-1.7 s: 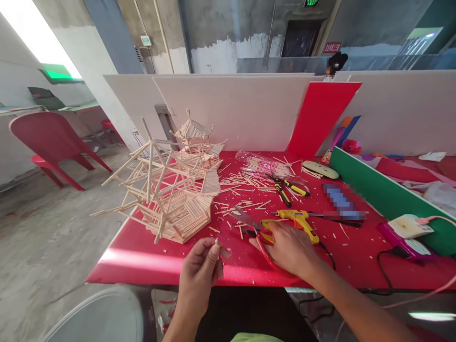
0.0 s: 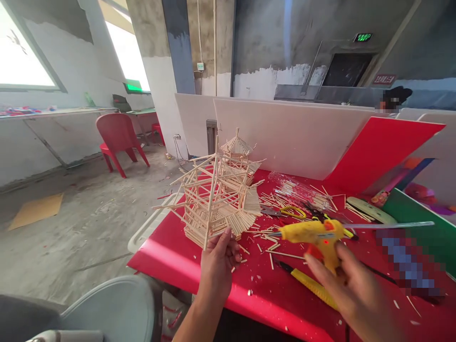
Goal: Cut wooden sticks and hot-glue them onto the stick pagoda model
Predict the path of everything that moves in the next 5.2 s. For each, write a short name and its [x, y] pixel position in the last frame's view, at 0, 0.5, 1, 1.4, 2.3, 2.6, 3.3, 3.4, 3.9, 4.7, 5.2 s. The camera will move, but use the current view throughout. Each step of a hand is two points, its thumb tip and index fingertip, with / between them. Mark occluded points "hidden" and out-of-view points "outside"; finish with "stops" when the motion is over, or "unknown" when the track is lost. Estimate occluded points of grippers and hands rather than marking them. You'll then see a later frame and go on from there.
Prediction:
yellow hot glue gun: [318, 237] [266, 213] [264, 211] [259, 211] [256, 214] [256, 214] [264, 223] [264, 223] [270, 222] [283, 224] [304, 227]
right hand: [313, 259]/[313, 249] [260, 225]/[273, 213] [260, 223]/[272, 212] [261, 222]/[268, 212] [262, 223]/[264, 218] [263, 223]/[265, 218] [272, 234]/[273, 221] [273, 234]/[273, 221] [265, 232]/[279, 218] [273, 238]/[288, 223] [291, 239]/[308, 231]

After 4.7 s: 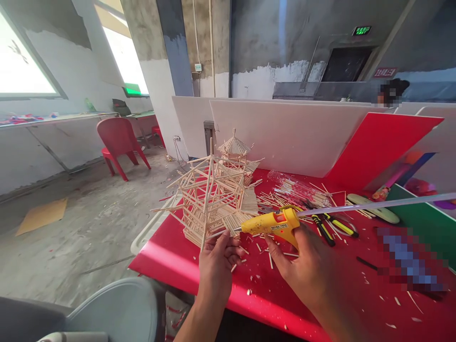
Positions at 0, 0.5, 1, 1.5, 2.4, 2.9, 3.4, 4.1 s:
yellow hot glue gun: [279, 224] [298, 226] [345, 243] [353, 264] [359, 272] stops
short wooden stick: hidden hidden hidden hidden [279, 230] [242, 251] [229, 240] [230, 239]
left hand: [232, 229]/[225, 234] [225, 225]/[228, 233] [240, 253]/[248, 263] [274, 257]/[271, 258] [268, 262]/[259, 268] [246, 257]/[243, 262] [229, 235]/[223, 247] [230, 233]/[224, 241]
right hand: [270, 238]/[285, 223] [287, 238]/[305, 230] [335, 258]/[348, 257] [355, 270]/[345, 260] [290, 234]/[286, 237] [254, 267]/[252, 269] [236, 246]/[231, 242] [236, 247]/[233, 242]

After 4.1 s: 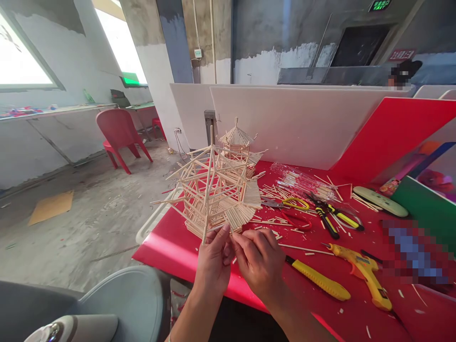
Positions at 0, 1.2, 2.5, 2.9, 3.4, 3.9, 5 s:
short wooden stick: [232, 232] [237, 260] [282, 239] [281, 236] hidden hidden hidden
left hand: [232, 226]/[225, 233] [231, 233]/[225, 238] [257, 264]/[257, 256] [265, 267]/[263, 254] [258, 264]/[256, 277] [263, 286]/[274, 298] [285, 305]/[291, 282]
right hand: [237, 240]/[234, 235] [239, 256]/[235, 259] [281, 248]/[274, 255] [286, 238]/[279, 248] [295, 223]/[295, 226] unknown

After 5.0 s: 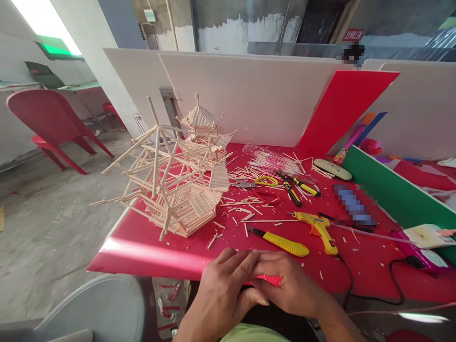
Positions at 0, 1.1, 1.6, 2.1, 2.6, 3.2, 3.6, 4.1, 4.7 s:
short wooden stick: hidden [235, 202] [233, 204] [235, 207] [189, 260] hidden hidden hidden hidden
left hand: [252, 281]/[257, 259] [210, 256]/[216, 255] [211, 252]/[204, 275] [214, 250]/[218, 265] [204, 234]/[204, 238] [226, 246]/[229, 244] [220, 249]/[227, 238] [237, 250]/[244, 247] [233, 235]/[234, 244]

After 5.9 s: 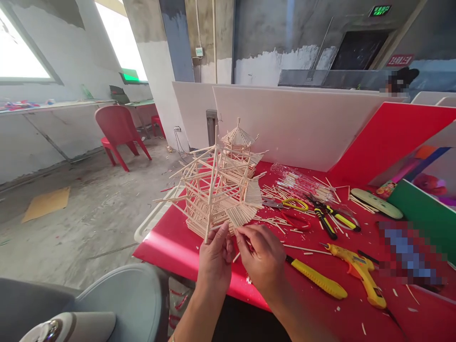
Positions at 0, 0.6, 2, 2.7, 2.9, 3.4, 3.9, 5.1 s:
short wooden stick: [232, 228] [231, 225] [231, 225] [233, 221] [231, 215] hidden hidden [254, 257]
left hand: [230, 225]/[227, 234] [233, 216]/[225, 235] [235, 217]/[227, 230] [234, 219]/[226, 225] [234, 217]/[225, 227] [233, 219]/[225, 226] [230, 219]/[224, 226] [262, 268]/[261, 264]
right hand: [241, 233]/[237, 231] [238, 231]/[233, 230] [238, 227]/[237, 223] [239, 235]/[235, 222] [241, 217]/[232, 214] [232, 210]/[230, 214] [232, 209]/[230, 214] [262, 257]/[254, 259]

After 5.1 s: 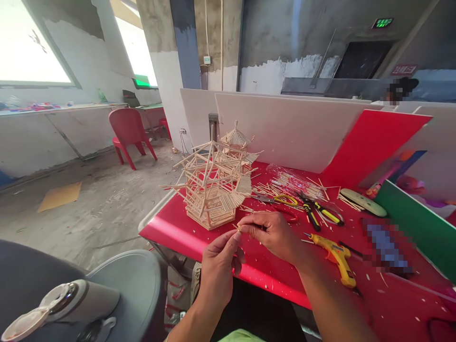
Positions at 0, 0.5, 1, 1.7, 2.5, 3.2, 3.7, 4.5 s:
black and yellow pliers: [314, 209] [314, 209] [314, 209] [301, 220] [279, 239] [271, 245] [273, 246] [271, 252]
short wooden stick: [237, 228] [269, 232] [266, 216] [265, 211] [258, 220] [248, 221] [247, 225] [252, 233]
left hand: [241, 234]/[243, 236] [272, 235]/[267, 235] [269, 217]/[264, 221] [268, 211]/[265, 215] [259, 225]/[257, 225] [258, 232]/[265, 235] [259, 238]/[260, 253] [264, 237]/[258, 253]
right hand: [242, 227]/[236, 229] [305, 240]/[297, 237] [282, 202]/[284, 196] unknown

